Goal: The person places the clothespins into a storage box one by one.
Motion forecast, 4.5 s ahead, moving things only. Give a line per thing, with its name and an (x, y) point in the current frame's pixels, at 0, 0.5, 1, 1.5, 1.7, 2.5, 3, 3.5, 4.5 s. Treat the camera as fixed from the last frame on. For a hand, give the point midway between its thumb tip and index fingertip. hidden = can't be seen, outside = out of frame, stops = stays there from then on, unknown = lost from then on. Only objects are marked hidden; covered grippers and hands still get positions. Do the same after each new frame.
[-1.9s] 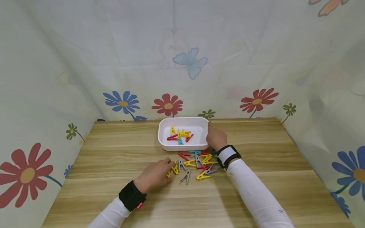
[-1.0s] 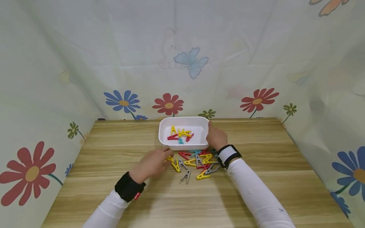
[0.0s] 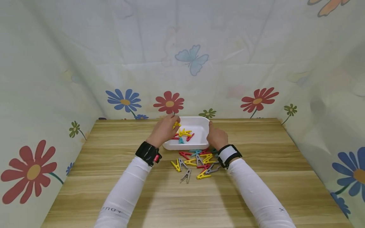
gray clothespin: (186, 176) (186, 176) (186, 176) (186, 176) (186, 176) (186, 176) (186, 176) (184, 179) (188, 153)
left hand: (182, 126) (185, 122) (178, 120) (168, 125) stops
right hand: (212, 128) (212, 127) (212, 127) (212, 128) (212, 127) (212, 124) (192, 161) (190, 179) (193, 156)

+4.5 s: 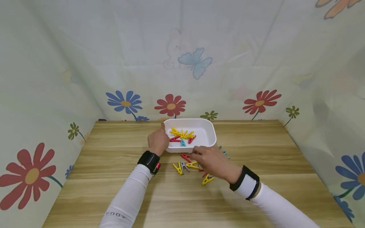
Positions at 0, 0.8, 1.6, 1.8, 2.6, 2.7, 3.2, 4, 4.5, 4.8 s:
gray clothespin: (190, 156) (189, 124) hidden hidden (203, 133) stops
yellow clothespin: (208, 180) (208, 180) (208, 180) (208, 180) (208, 180) (208, 180) (204, 182) (202, 177) (199, 146) (193, 134)
right hand: (196, 160) (191, 124) (188, 122) (189, 125) (199, 161) (200, 166) (207, 179) (203, 173) (201, 146) (195, 135)

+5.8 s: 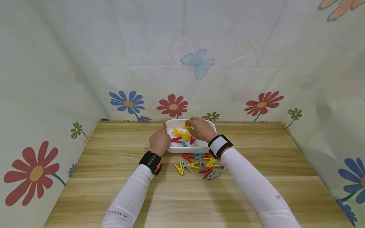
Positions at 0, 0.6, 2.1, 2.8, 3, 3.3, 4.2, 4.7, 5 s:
yellow clothespin: (187, 127) (187, 135) (187, 135) (187, 135) (187, 135) (187, 135) hidden hidden hidden
gray clothespin: (186, 167) (186, 167) (185, 166) hidden hidden hidden (193, 132) (195, 129) (196, 132)
right hand: (189, 128) (185, 128) (184, 176) (188, 178) (190, 179) (191, 176) (196, 130) stops

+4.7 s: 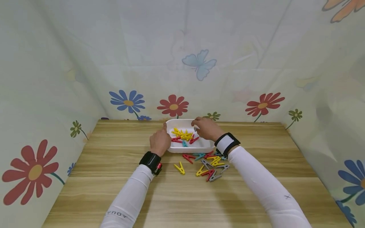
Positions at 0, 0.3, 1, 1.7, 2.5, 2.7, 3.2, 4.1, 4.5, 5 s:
gray clothespin: (215, 177) (215, 177) (215, 177) (215, 177) (210, 181) (209, 180) (204, 167) (201, 135) (195, 125) (192, 127)
right hand: (196, 129) (196, 128) (203, 138) (208, 171) (209, 176) (208, 176) (207, 170) (201, 137) (194, 127) (190, 128)

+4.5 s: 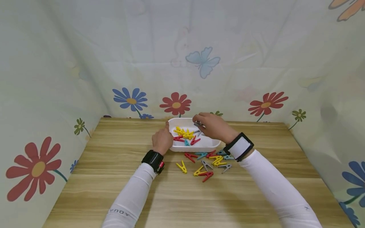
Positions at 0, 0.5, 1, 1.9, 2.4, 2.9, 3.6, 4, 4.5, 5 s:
gray clothespin: (198, 124) (194, 126) (192, 141) stops
yellow clothespin: (182, 167) (182, 167) (182, 167) (182, 167) (182, 167) (182, 167) (186, 173) (186, 176) (189, 157) (198, 129)
right hand: (197, 125) (193, 126) (188, 127) (187, 147) (186, 173) (188, 181) (192, 179) (194, 178) (199, 166) (204, 138)

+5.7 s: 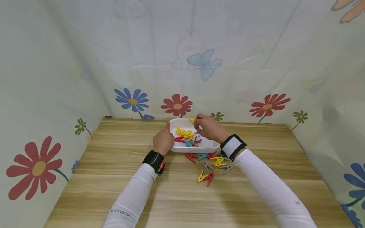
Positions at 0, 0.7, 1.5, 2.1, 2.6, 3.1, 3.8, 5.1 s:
yellow clothespin: (193, 121) (190, 131) stops
yellow clothespin: (202, 177) (202, 177) (202, 177) (202, 177) (200, 181) (201, 184) (202, 160) (196, 126)
right hand: (197, 130) (195, 135) (195, 142) (198, 175) (201, 181) (203, 181) (204, 160) (196, 127)

